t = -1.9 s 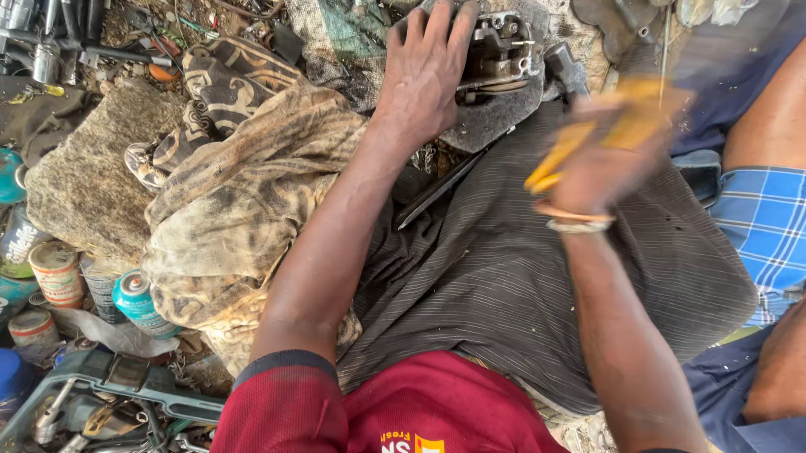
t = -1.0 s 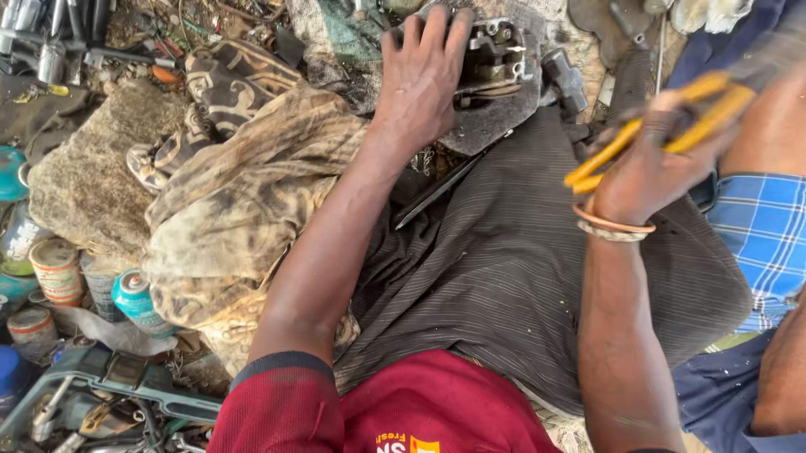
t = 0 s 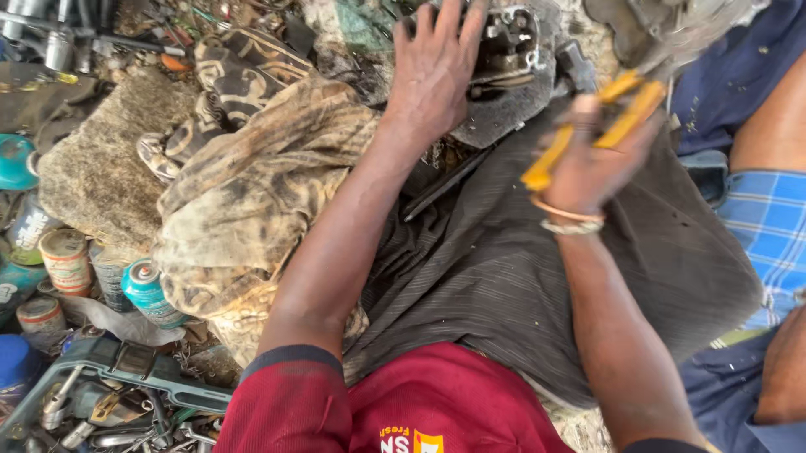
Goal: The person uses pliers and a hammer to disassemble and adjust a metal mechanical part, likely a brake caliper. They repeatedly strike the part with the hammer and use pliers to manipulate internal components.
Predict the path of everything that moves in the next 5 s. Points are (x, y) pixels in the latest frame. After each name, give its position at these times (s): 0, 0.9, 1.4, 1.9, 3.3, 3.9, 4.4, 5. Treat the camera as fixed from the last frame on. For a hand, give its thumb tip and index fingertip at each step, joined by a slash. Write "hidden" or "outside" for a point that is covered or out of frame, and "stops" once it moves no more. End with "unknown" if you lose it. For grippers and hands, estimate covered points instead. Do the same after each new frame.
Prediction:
yellow-handled pliers: (626, 101) (634, 110) (584, 134) (587, 164) (545, 181) (547, 180) (551, 182) (570, 153)
metal engine cylinder head: (491, 48) (501, 52) (492, 62) (484, 70) (489, 80) (497, 79) (504, 79) (512, 78)
left hand: (437, 74)/outside (500, 56)/(505, 19) unknown
right hand: (584, 112)/(622, 102) (588, 124)/(604, 118) (570, 143)/(570, 135) (594, 175)/(574, 158) (556, 191)/(540, 171) (541, 202)/(524, 201) (521, 223)/(528, 212) (560, 183)/(584, 153)

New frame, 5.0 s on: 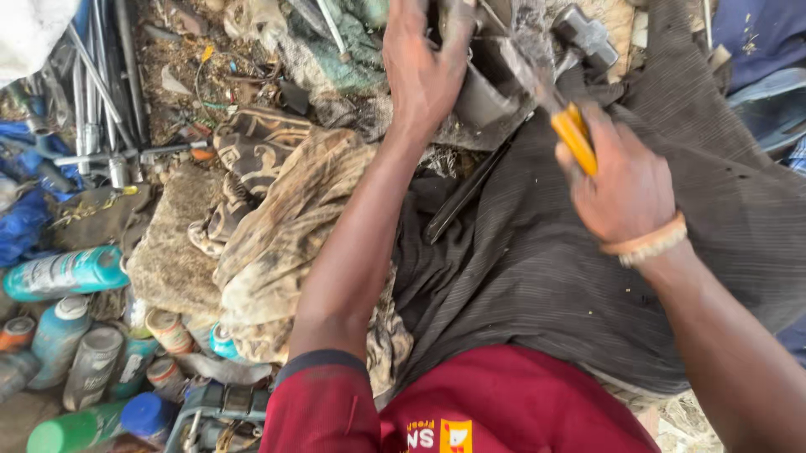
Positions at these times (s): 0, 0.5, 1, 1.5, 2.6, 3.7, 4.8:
yellow-handled pliers: (564, 121) (590, 96) (578, 96) (556, 103) (549, 124) (573, 115) (574, 131)
metal engine cylinder head: (476, 69) (475, 73) (467, 67) (467, 68) (460, 60) (464, 61) (476, 68)
left hand: (467, 14)/outside (448, 13)/(436, 9) (444, 22)/(437, 18) (453, 27)/(441, 17) (422, 20)/(428, 8) (455, 1)/outside (467, 10)/outside
right hand: (562, 157)/(581, 116) (576, 124)/(590, 64) (578, 136)/(570, 82) (605, 159)/(590, 97) (593, 150)/(571, 105) (587, 121)/(562, 143) (582, 165)/(571, 136)

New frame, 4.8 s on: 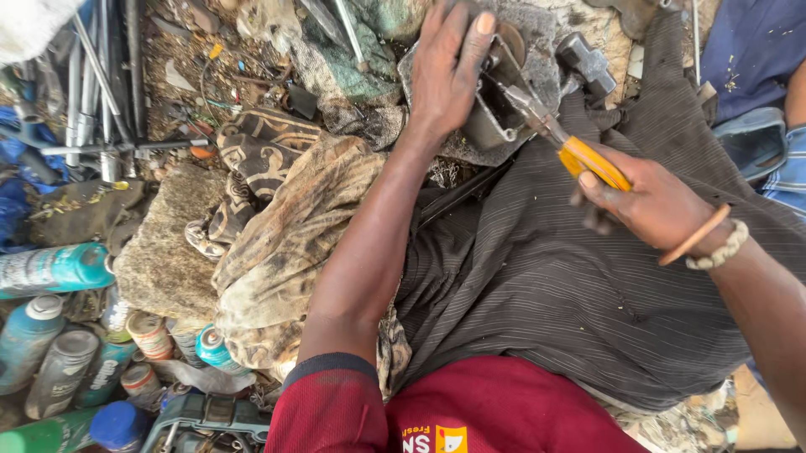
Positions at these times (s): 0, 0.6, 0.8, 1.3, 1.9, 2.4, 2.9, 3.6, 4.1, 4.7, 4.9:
yellow-handled pliers: (573, 151) (607, 114) (599, 107) (586, 106) (565, 57) (553, 37) (562, 41) (602, 119) (640, 55) (628, 66) (628, 66)
left hand: (484, 32)/(478, 8) (471, 92)/(485, 62) (475, 103)/(497, 80) (492, 100)/(496, 90) (490, 95)/(494, 74) (487, 90)/(491, 69) (490, 94)/(492, 74) (493, 97)/(495, 88) (478, 53)/(473, 22) (484, 59)/(486, 37) (474, 50)/(468, 27)
right hand: (581, 182)/(569, 156) (599, 136)/(592, 106) (591, 120)/(588, 90) (576, 128)/(576, 95) (516, 101)/(579, 48) (501, 94)/(566, 20) (515, 92)/(576, 18) (587, 140)/(590, 121) (616, 76)/(650, 47) (528, 123)/(555, 69) (519, 131)/(547, 73)

